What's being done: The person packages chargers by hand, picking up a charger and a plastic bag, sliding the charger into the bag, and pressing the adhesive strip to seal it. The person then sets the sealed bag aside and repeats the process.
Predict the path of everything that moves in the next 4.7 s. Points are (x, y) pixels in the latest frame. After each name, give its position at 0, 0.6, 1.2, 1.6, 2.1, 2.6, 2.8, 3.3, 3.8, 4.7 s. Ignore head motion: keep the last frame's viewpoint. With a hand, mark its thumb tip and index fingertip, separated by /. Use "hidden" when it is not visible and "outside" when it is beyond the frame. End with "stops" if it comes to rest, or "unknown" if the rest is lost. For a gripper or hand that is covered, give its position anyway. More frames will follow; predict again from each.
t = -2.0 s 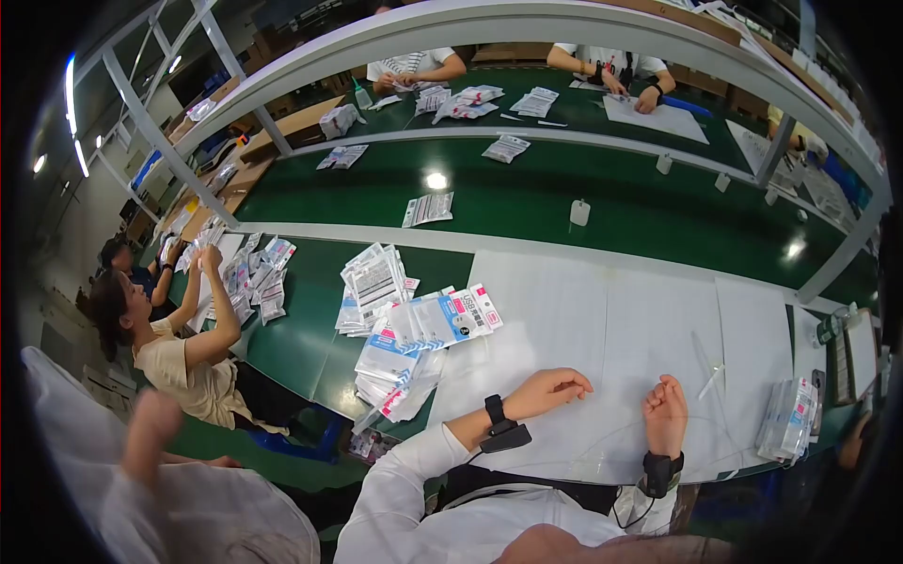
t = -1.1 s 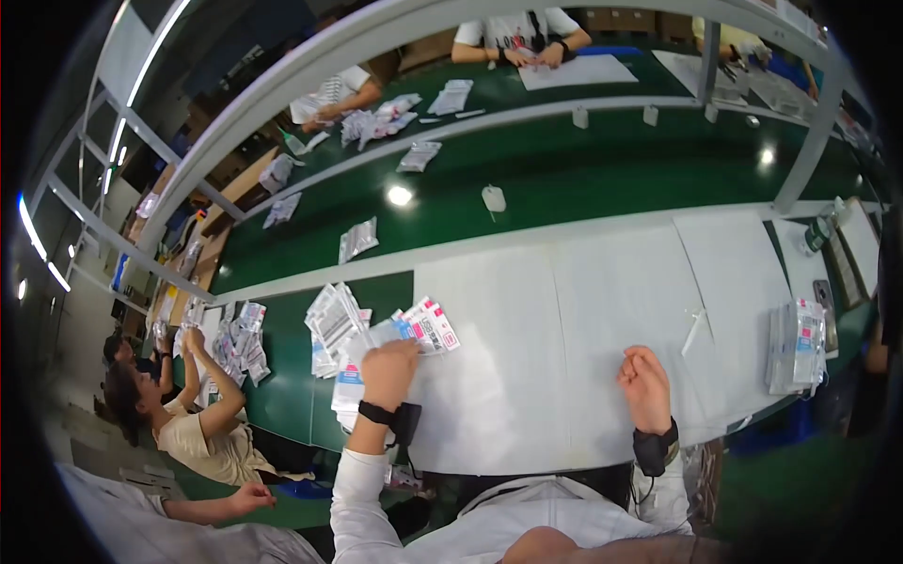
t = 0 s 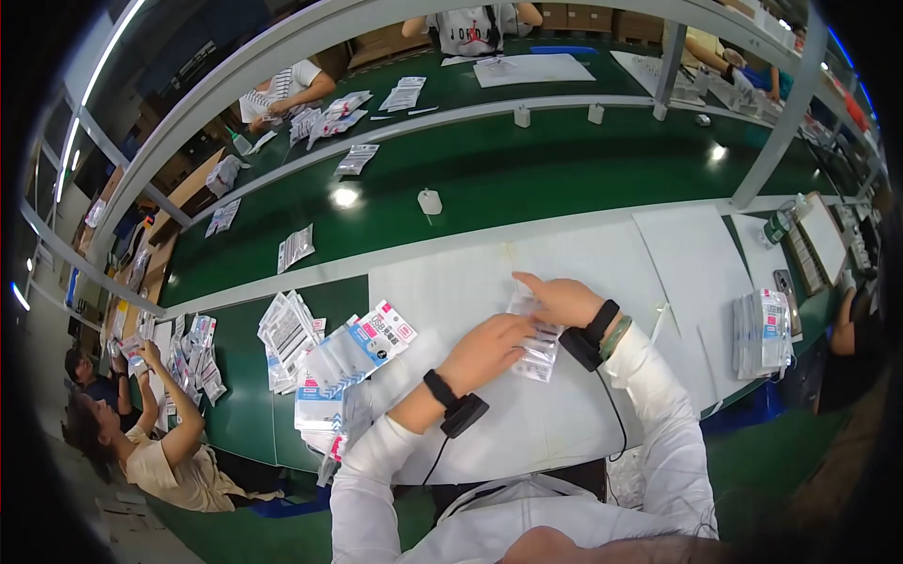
printed plastic bag: (533, 336) (530, 326) (529, 326) (532, 322) (531, 326) (535, 327) (525, 317) (532, 305) (530, 313) (528, 306)
white USB charger: (429, 202) (429, 202) (429, 202) (429, 202) (429, 202) (429, 202) (429, 202) (429, 202) (334, 223) (541, 316)
left hand: (524, 350)/(521, 333) (535, 354)/(531, 342) (505, 354)/(517, 338) (518, 334)/(528, 321) (510, 340)/(524, 322) (520, 341)/(537, 323) (517, 335)/(528, 316) (537, 328)/(548, 310) (523, 336)/(542, 313) (523, 334)/(531, 322)
right hand: (544, 326)/(525, 289) (542, 320)/(526, 306) (541, 365)/(515, 301) (544, 363)/(520, 293) (542, 369)/(519, 298) (546, 365)/(524, 302) (550, 339)/(535, 286) (397, 238)/(384, 210) (411, 214)/(391, 202) (550, 338)/(550, 308)

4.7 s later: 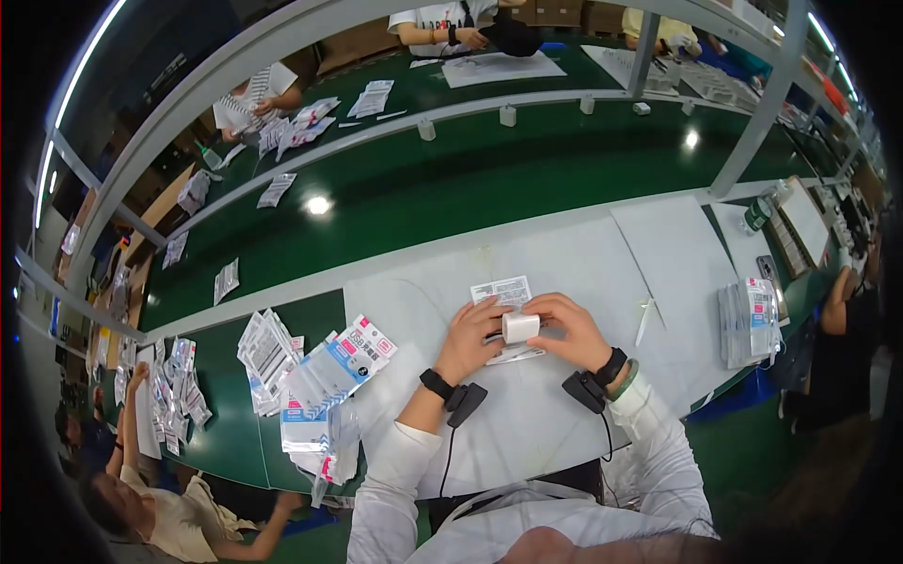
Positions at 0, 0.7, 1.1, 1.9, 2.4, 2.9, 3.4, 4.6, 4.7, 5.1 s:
printed plastic bag: (505, 313) (513, 300) (518, 286) (520, 283) (531, 300) (508, 314) (506, 316) (513, 313) (515, 310) (509, 319)
white USB charger: (519, 327) (543, 317) hidden hidden hidden hidden hidden hidden hidden hidden
left hand: (503, 341)/(510, 328) (526, 318)/(533, 309) (535, 314)/(541, 301) (528, 306)/(536, 296) (523, 287)/(519, 277) (492, 323)/(497, 306) (469, 358)/(488, 337) (468, 358)/(496, 349) (469, 355)/(500, 348) (456, 356)/(486, 334)
right hand: (530, 344)/(528, 314) (546, 342)/(544, 316) (546, 304)/(547, 283) (557, 299)/(547, 283) (541, 312)/(531, 297) (532, 326)/(522, 312) (550, 334)/(520, 325) (504, 358)/(507, 350) (512, 361)/(516, 353) (691, 432)/(695, 434)

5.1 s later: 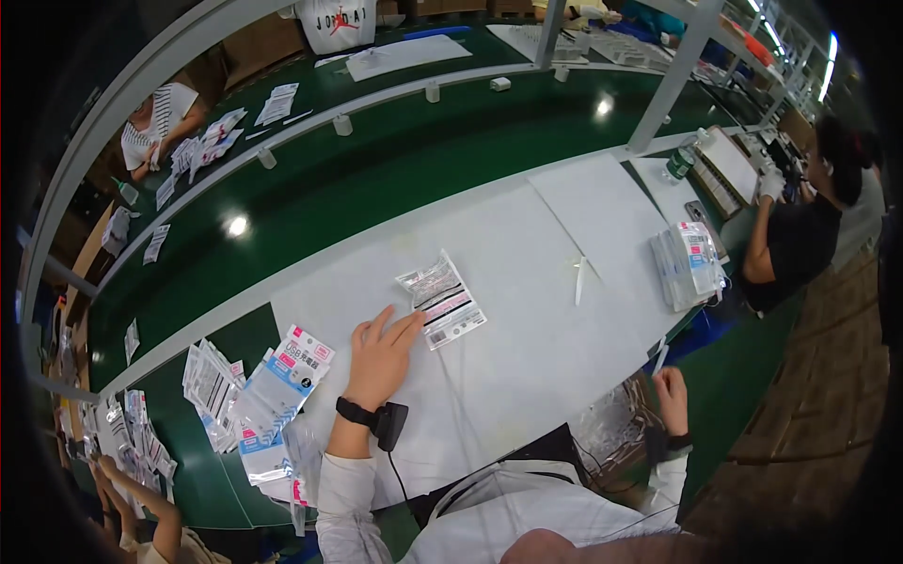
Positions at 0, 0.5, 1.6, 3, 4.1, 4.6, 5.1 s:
printed plastic bag: (443, 300) (434, 304) (434, 301) (423, 303) (362, 186) stops
printed plastic bag: (289, 375) (289, 375) (289, 375) (289, 375) (285, 381) (310, 306) (471, 315)
left hand: (397, 348)/(424, 320) (403, 347)/(425, 318) (436, 333)/(431, 318) (405, 325)/(402, 321) (300, 397)/(292, 380) (327, 346)/(332, 340) (433, 347)/(434, 334)
right hand: (653, 379)/(657, 380) (616, 332)/(600, 328) (477, 313)/(462, 289) (453, 278)/(436, 250) (460, 292)/(449, 269) (443, 307)/(428, 278) (470, 298)/(436, 271)

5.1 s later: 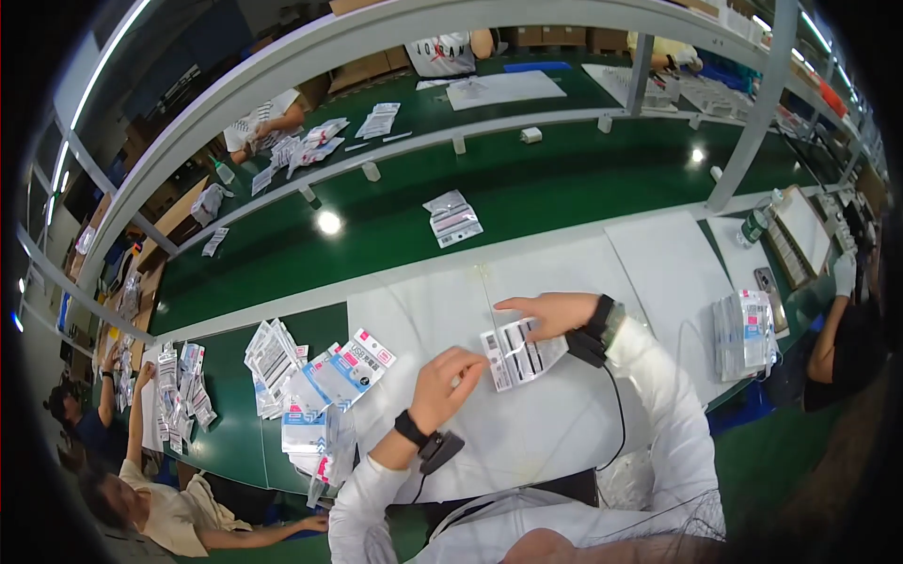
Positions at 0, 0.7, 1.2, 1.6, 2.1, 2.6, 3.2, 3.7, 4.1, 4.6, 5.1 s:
printed plastic bag: (523, 351) (519, 347) (513, 353) (510, 353) (517, 352) (518, 337) (527, 336) (515, 332) (514, 331) (503, 322) (507, 322)
white USB charger: (531, 135) (531, 135) (531, 135) (531, 135) (531, 135) (531, 135) (452, 133) (432, 233) (518, 362) (533, 342) hidden
left hand: (482, 374)/(486, 362) (507, 363)/(512, 352) (509, 379)/(507, 373) (478, 409)/(491, 395) (499, 363)/(509, 353) (504, 349)/(519, 331) (518, 357)/(534, 334) (504, 345)/(519, 329) (508, 353)/(515, 341) (508, 343)/(513, 335) (508, 331)/(516, 318)
right hand: (525, 335)/(499, 304) (567, 331)/(556, 304) (521, 355)/(504, 331) (522, 397)/(496, 335) (521, 392)/(498, 323) (514, 199)/(517, 167) (503, 154)/(497, 143) (507, 280)/(504, 261) (529, 374)/(522, 342) (517, 364)/(517, 338) (528, 338)/(525, 318)

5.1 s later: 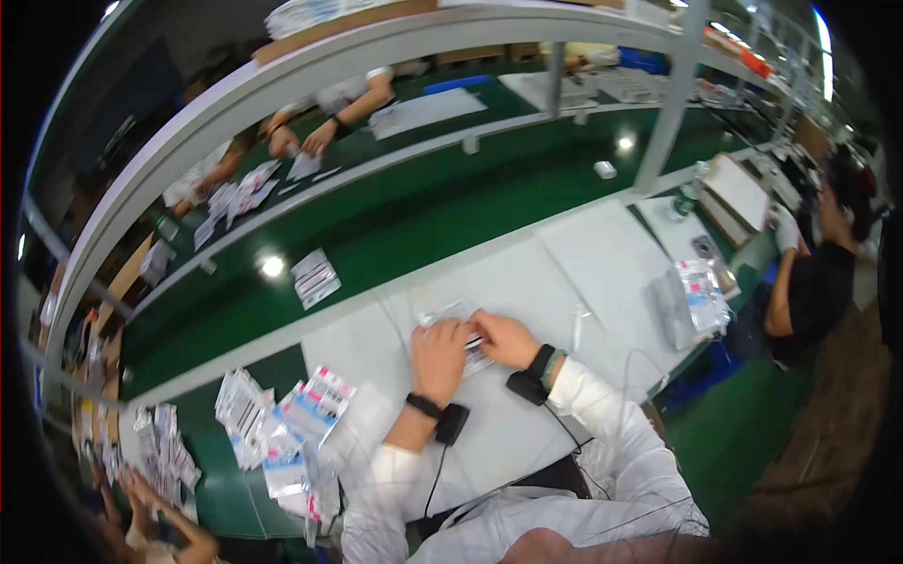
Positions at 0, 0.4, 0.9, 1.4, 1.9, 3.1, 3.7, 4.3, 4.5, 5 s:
left hand: (460, 344)/(465, 331) (455, 328)/(454, 320) (447, 368)/(450, 351) (446, 393)/(454, 366) (455, 406)/(460, 373) (452, 398)/(457, 371) (437, 405)/(444, 370) (447, 396)/(446, 358) (449, 397)/(448, 361) (451, 380)/(449, 358)
right hand: (482, 348)/(474, 329) (478, 355)/(473, 338) (487, 360)/(479, 342) (501, 362)/(487, 350) (474, 380)/(472, 370) (463, 382)/(465, 374) (664, 409)/(666, 409) (688, 412)/(677, 404) (512, 366)/(494, 345) (495, 364)/(483, 340)

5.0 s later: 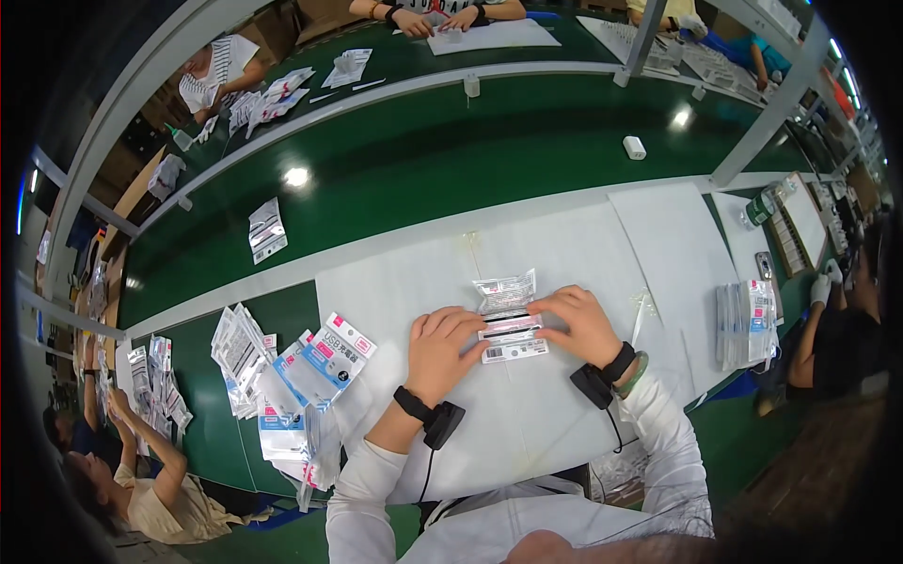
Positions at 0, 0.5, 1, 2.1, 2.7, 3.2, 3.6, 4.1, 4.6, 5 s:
printed plastic bag: (509, 317) (519, 317) (509, 334) (428, 192) stops
printed plastic bag: (327, 361) (327, 361) (327, 361) (477, 302) (530, 327) (521, 329) (518, 332) (516, 333) (516, 334) (522, 330)
left hand: (485, 347)/(488, 321) (478, 341)/(485, 325) (391, 357)/(390, 326) (469, 324)/(472, 302) (492, 356)/(483, 355) (513, 346)/(514, 328) (511, 347)/(518, 338) (506, 400)/(521, 385) (515, 348)/(529, 325) (519, 345)/(543, 327)
right hand: (538, 338)/(531, 309) (561, 324)/(537, 317) (523, 289)/(499, 265) (506, 317)/(496, 277) (545, 284)/(533, 241) (528, 300)/(510, 287) (528, 320)/(503, 308) (540, 371)/(496, 309) (538, 375)/(498, 300) (558, 165)/(574, 138)

